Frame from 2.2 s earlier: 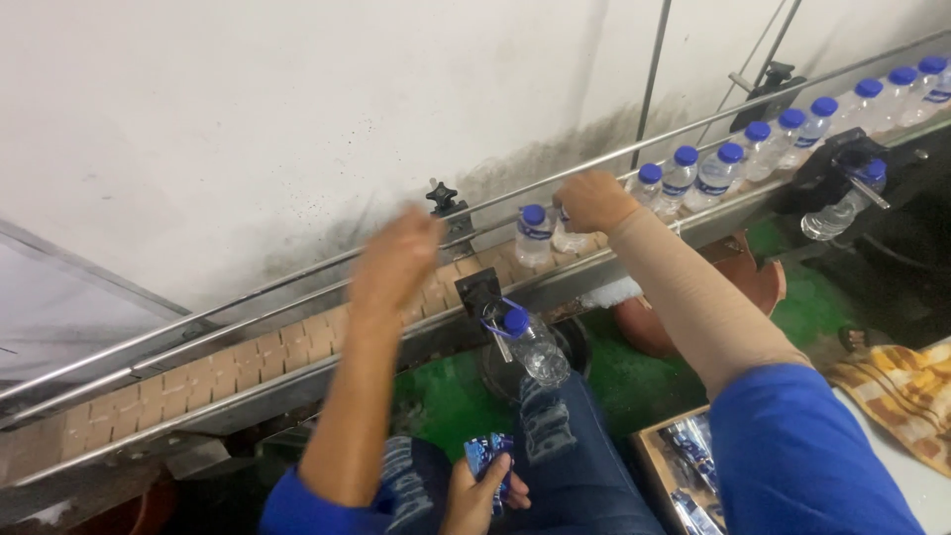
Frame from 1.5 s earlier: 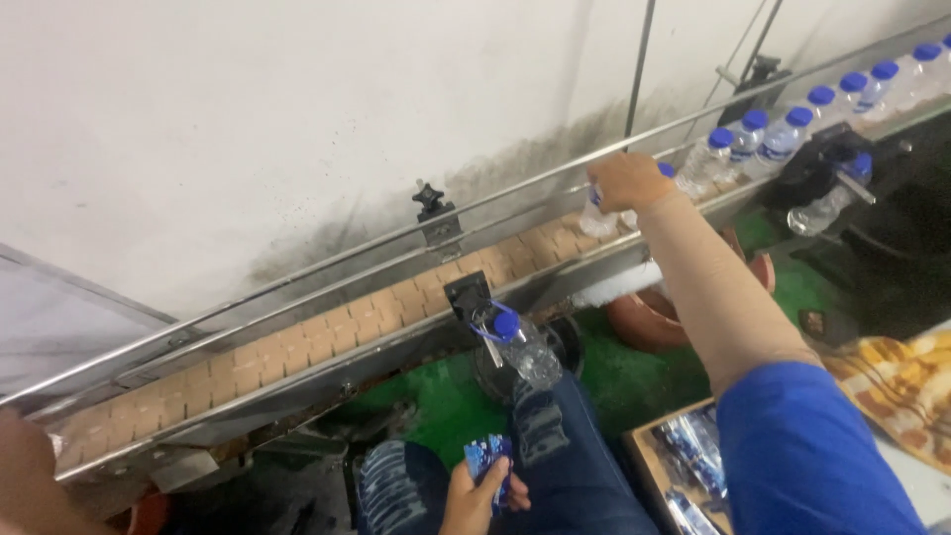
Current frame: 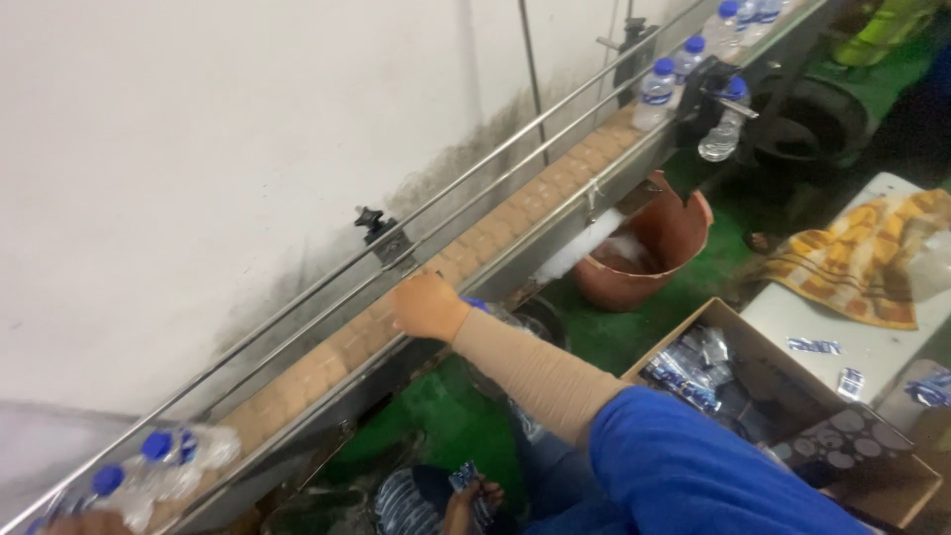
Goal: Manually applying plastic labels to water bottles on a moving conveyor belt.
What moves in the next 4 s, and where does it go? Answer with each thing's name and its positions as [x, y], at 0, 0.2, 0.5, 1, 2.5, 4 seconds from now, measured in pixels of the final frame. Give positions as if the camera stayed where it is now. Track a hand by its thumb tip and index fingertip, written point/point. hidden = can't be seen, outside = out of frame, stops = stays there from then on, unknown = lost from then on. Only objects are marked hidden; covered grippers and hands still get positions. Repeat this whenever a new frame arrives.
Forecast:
bunch of blue plastic labels: [470, 484] [470, 494] [464, 501] [456, 500] [464, 486] [462, 486]
left hand: [476, 478]/[484, 477] [479, 492]/[483, 482] [476, 491]/[478, 486] [461, 489]/[464, 478] [466, 469]/[473, 473] [462, 471]/[468, 472]
right hand: [394, 324]/[415, 313] [400, 323]/[418, 309] [404, 322]/[429, 314] [404, 324]/[430, 313] [381, 275]/[366, 265] [468, 253]/[466, 244]

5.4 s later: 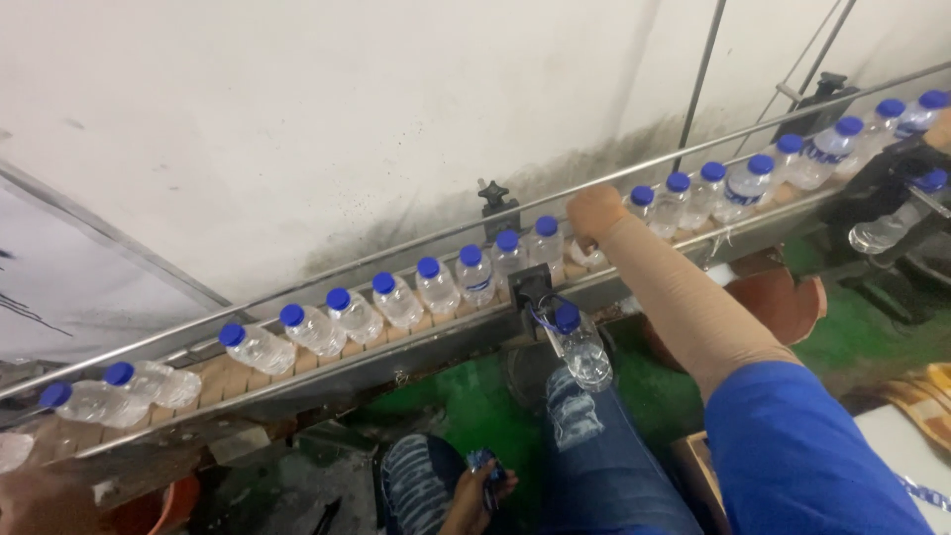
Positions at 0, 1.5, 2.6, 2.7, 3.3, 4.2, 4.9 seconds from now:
bunch of blue plastic labels: [484, 473] [524, 462] [484, 437] [486, 438] [526, 469] [538, 470] [549, 474]
blue plastic sleeve label: hidden hidden [516, 405] [521, 416] [659, 176] [714, 186] hidden
left hand: [491, 458]/[495, 462] [533, 444]/[546, 435] [502, 419]/[500, 422] [502, 417]/[501, 424] [539, 439]/[546, 438] [542, 447]/[562, 437] [557, 447]/[567, 442]
right hand: [585, 254]/[589, 231] [571, 240]/[549, 210] [518, 424]/[521, 416] [532, 420]/[532, 414] [648, 186]/[657, 159] [699, 208]/[717, 192] [726, 202]/[753, 122]

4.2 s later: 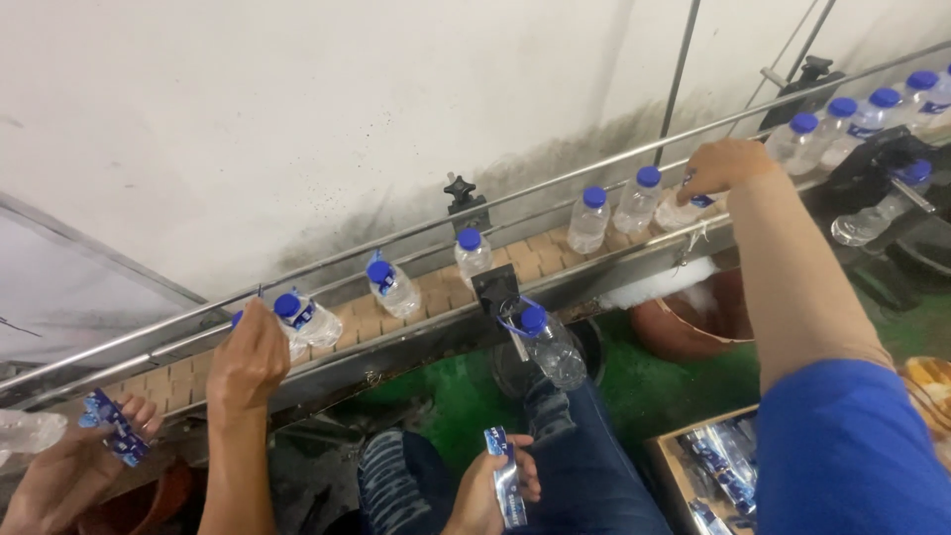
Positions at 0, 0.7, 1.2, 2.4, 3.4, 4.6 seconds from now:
bunch of blue plastic labels: [505, 476] [516, 479] [473, 443] [459, 482] [452, 491] [453, 495]
blue plastic sleeve label: hidden hidden [495, 430] [599, 192] hidden hidden
left hand: [510, 452]/[531, 441] [525, 452]/[537, 445] [492, 425]/[487, 430] [462, 460]/[480, 462] [456, 476]/[470, 472] [457, 479]/[470, 475]
right hand: [675, 204]/[695, 186] [704, 196]/[734, 112] [498, 452]/[486, 419] [606, 207]/[587, 188] [679, 193]/[693, 170] [614, 182]/[619, 139]

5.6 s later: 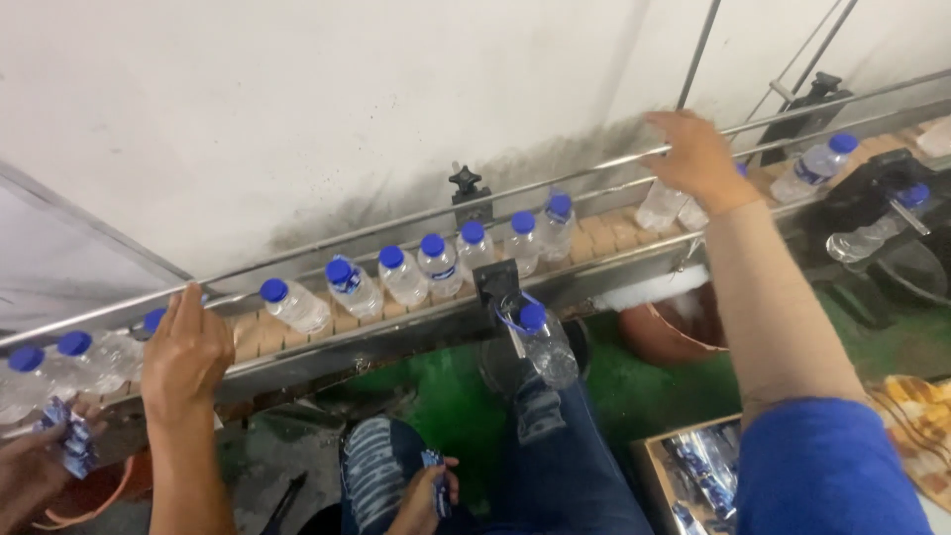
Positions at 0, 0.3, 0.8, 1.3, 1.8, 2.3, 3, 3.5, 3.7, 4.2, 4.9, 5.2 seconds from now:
right hand: [641, 157]/[644, 114] [580, 212]/[583, 200] [639, 222]/[660, 199] [684, 206]/[680, 139] [565, 216]/[565, 215] [601, 239]/[624, 203] [572, 231]/[563, 211] [623, 228]/[637, 214] [636, 226]/[666, 198] [669, 211]/[705, 172] [655, 216]/[663, 189] [705, 206]/[710, 192]

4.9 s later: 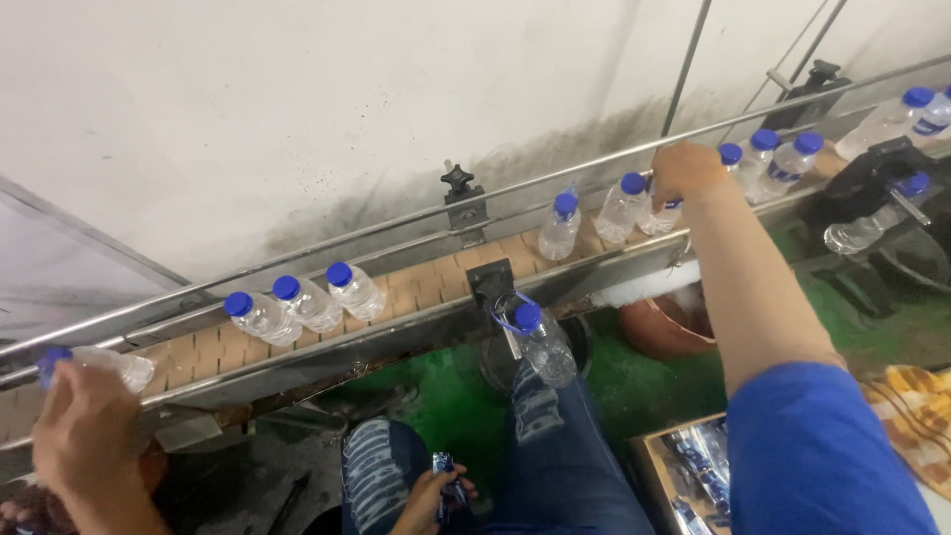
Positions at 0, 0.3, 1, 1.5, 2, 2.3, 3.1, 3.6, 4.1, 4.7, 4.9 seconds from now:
right hand: [655, 213]/[663, 186] [707, 203]/[711, 188] [753, 190]/[748, 141] [756, 156]/[762, 153] [656, 207]/[669, 170] [688, 211]/[680, 174] [527, 193]/[533, 164] [578, 242]/[582, 213] [625, 232]/[651, 204] [441, 289]/[439, 250] [439, 306]/[436, 265]

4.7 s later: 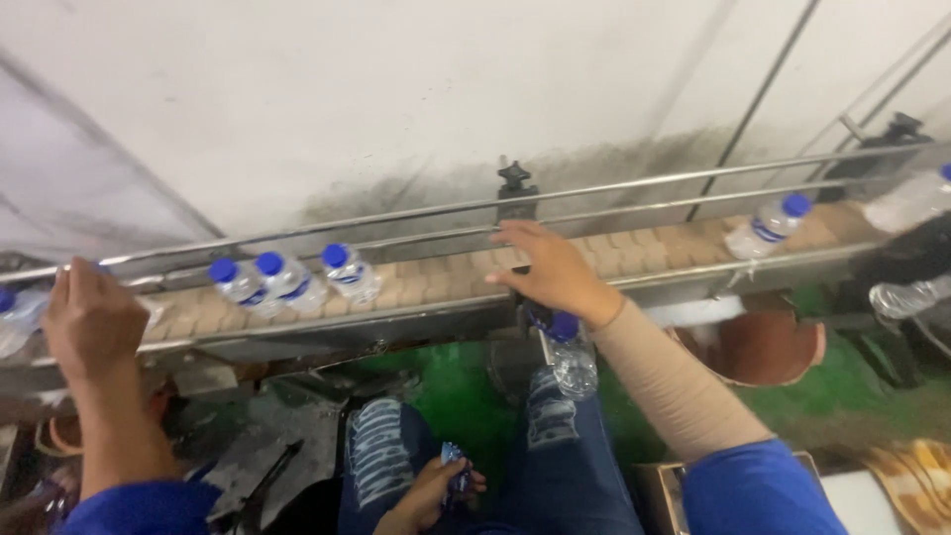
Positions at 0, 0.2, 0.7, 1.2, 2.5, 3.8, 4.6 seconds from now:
right hand: [486, 278]/[488, 239] [477, 295]/[479, 254] [477, 284]/[479, 237] [506, 269]/[501, 235] [454, 249]/[447, 241] [492, 266]/[502, 271] [583, 253]/[603, 232]

